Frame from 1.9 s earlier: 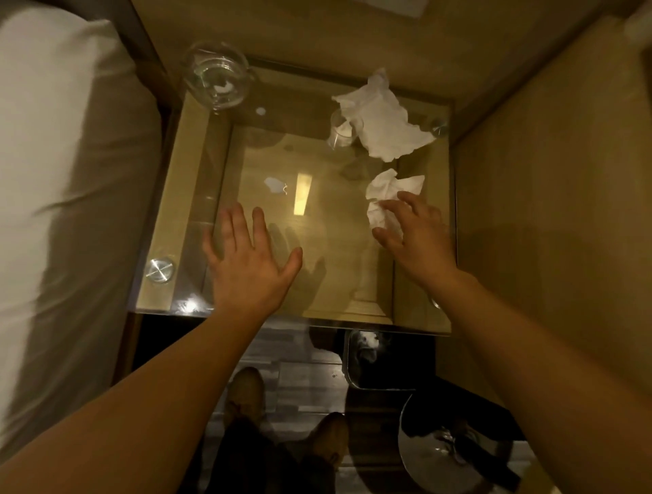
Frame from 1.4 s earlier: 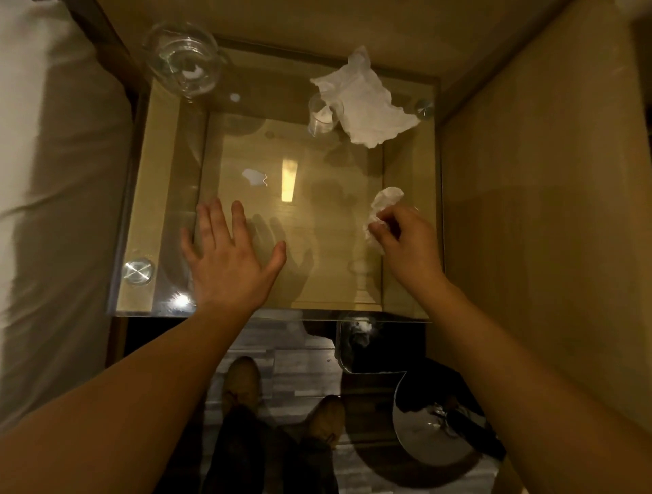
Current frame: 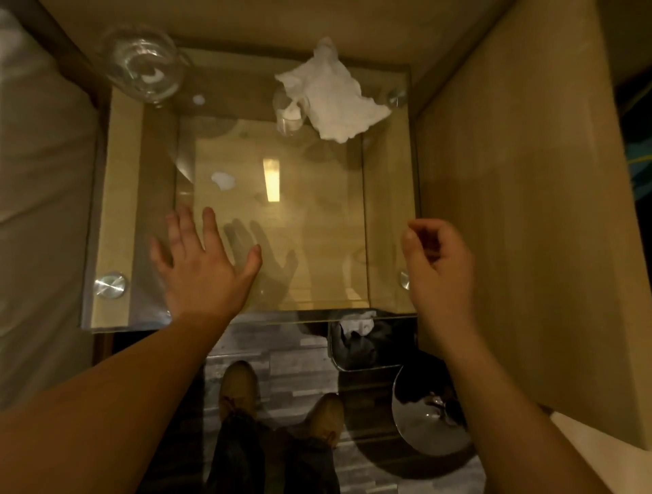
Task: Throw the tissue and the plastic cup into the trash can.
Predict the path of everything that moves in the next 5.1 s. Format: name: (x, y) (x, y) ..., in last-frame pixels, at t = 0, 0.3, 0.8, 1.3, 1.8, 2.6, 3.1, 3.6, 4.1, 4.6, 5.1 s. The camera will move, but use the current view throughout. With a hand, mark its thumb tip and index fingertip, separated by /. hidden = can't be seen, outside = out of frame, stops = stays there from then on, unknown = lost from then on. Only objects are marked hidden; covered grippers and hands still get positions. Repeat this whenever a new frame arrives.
large white tissue: (331, 95) (331, 95) (335, 115) (388, 199) (419, 346) (363, 332) stops
small clear plastic cup with paper inside: (289, 112) (289, 112) (289, 112) (289, 112) (289, 112) (289, 112) (289, 112) (293, 108) (372, 214) (390, 353) (360, 338)
right hand: (408, 231)/(408, 221) (336, 127)/(345, 106) (319, 142)/(329, 137) (372, 211)/(389, 234) (414, 352)/(422, 382) (419, 317)/(408, 327) (296, 143)/(317, 125) (268, 111)/(295, 105) (351, 218)/(374, 203) (374, 358)/(395, 342) (384, 367)/(402, 354)

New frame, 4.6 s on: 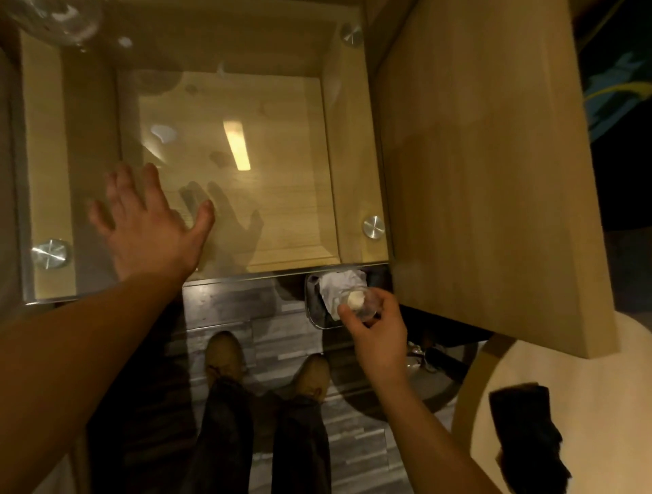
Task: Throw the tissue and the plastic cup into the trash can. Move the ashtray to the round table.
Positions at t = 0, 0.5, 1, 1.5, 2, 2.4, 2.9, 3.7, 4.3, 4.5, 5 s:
small clear plastic cup with paper inside: (358, 303) (332, 294) hidden hidden hidden hidden hidden hidden hidden hidden hidden
round glass ashtray: (57, 17) (57, 17) (57, 17) (57, 17) (65, 9) (73, 11) (233, 44) outside (616, 465) (599, 451) (593, 448)
left hand: (203, 198)/(142, 166) (204, 200)/(141, 165) (94, 190)/(68, 184) outside outside/(8, 22) outside/(5, 10) outside/(155, 10) outside (633, 462)/(612, 446) (609, 444)/(593, 437) (623, 445)/(597, 417)
right hand: (340, 308)/(362, 291) (356, 319)/(374, 306) (344, 249)/(340, 258) outside outside outside/(106, 7) (281, 40)/(271, 37) outside outside outside/(628, 493) outside

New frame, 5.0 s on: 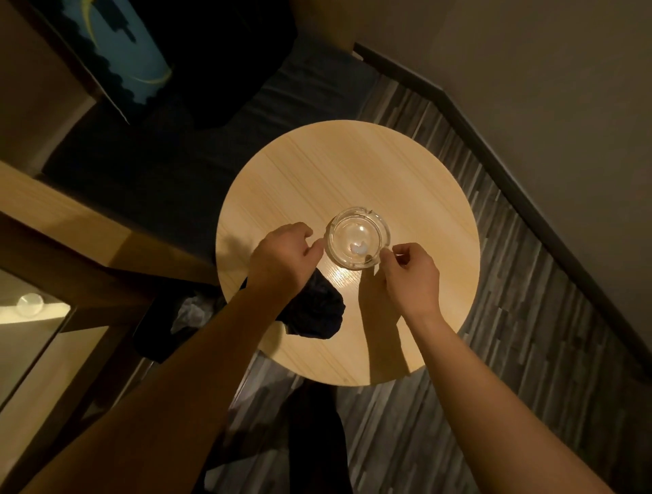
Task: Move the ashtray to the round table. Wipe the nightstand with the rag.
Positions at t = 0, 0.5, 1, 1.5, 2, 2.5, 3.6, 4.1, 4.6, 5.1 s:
black rag: (309, 306) (306, 300) (227, 321) outside outside outside outside outside outside outside
left hand: (321, 235)/(308, 232) (278, 285)/(269, 274) (160, 327)/(163, 323) outside outside outside outside outside outside outside
right hand: (386, 247)/(389, 254) (318, 302)/(330, 315) (227, 317)/(247, 324) outside outside outside outside outside outside outside

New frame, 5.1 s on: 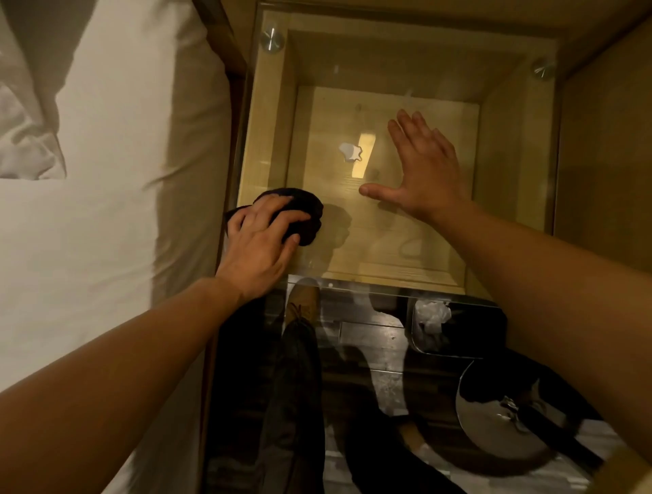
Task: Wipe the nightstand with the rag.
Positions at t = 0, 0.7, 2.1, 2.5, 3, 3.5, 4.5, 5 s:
black rag: (286, 214) (335, 271) (342, 11) (336, 24) (336, 42) (333, 105) (333, 237) (345, 298)
left hand: (293, 237)/(302, 214) (336, 294)/(350, 270) (293, 145)/(287, 108) (294, 152)/(287, 116) (294, 152)/(288, 116) (294, 150)/(287, 112) (295, 149)/(288, 111) (304, 146)/(295, 108)
right hand: (360, 184)/(396, 121) (386, 229)/(393, 189) (347, 32)/(353, 3) (336, 47)/(319, 30) (336, 61)/(314, 43) (335, 129)/(310, 108) (328, 266)/(308, 243) (351, 293)/(324, 281)

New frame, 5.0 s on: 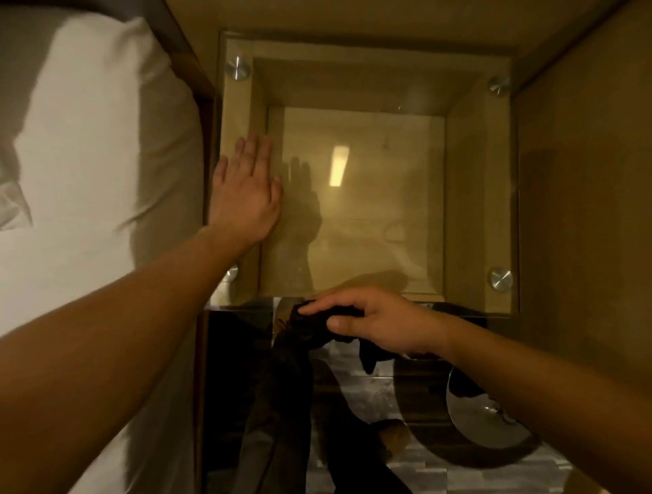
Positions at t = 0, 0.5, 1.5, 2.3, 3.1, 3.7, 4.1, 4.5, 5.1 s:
black rag: (328, 326) (399, 66) (376, 126) (387, 249) (432, 339) (469, 77) (430, 65) (433, 94) (442, 190)
left hand: (277, 175)/(265, 138) (337, 190)/(326, 151) (335, 191)/(324, 154) (339, 190)/(327, 152) (403, 210)/(397, 172) (402, 208)/(392, 172) (399, 211)/(390, 175) (399, 208)/(393, 171) (401, 207)/(393, 170)
right hand: (333, 320)/(307, 310) (403, 59)/(391, 37) (368, 144)/(350, 131) (378, 273)/(358, 254) (442, 334)/(423, 322) (474, 60)/(464, 44) (426, 72)/(413, 50) (432, 101)/(417, 81) (439, 207)/(425, 184)

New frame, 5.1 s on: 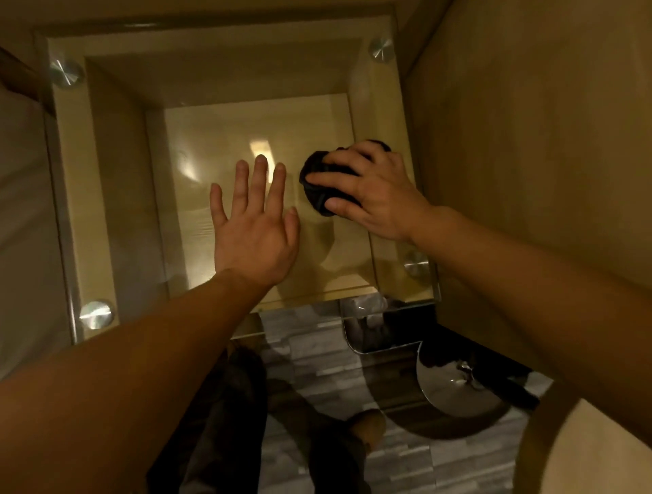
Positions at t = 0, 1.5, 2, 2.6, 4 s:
black rag: (332, 178) (426, 99) (362, 32) (374, 126) (511, 425)
left hand: (289, 206)/(274, 164) (348, 186)/(338, 144) (348, 189)/(336, 147) (346, 188)/(336, 147) (519, 385)/(510, 370)
right hand: (330, 199)/(314, 173) (436, 69)/(425, 51) (364, 31)/(355, 13) (379, 129)/(368, 107) (579, 448)/(561, 410)

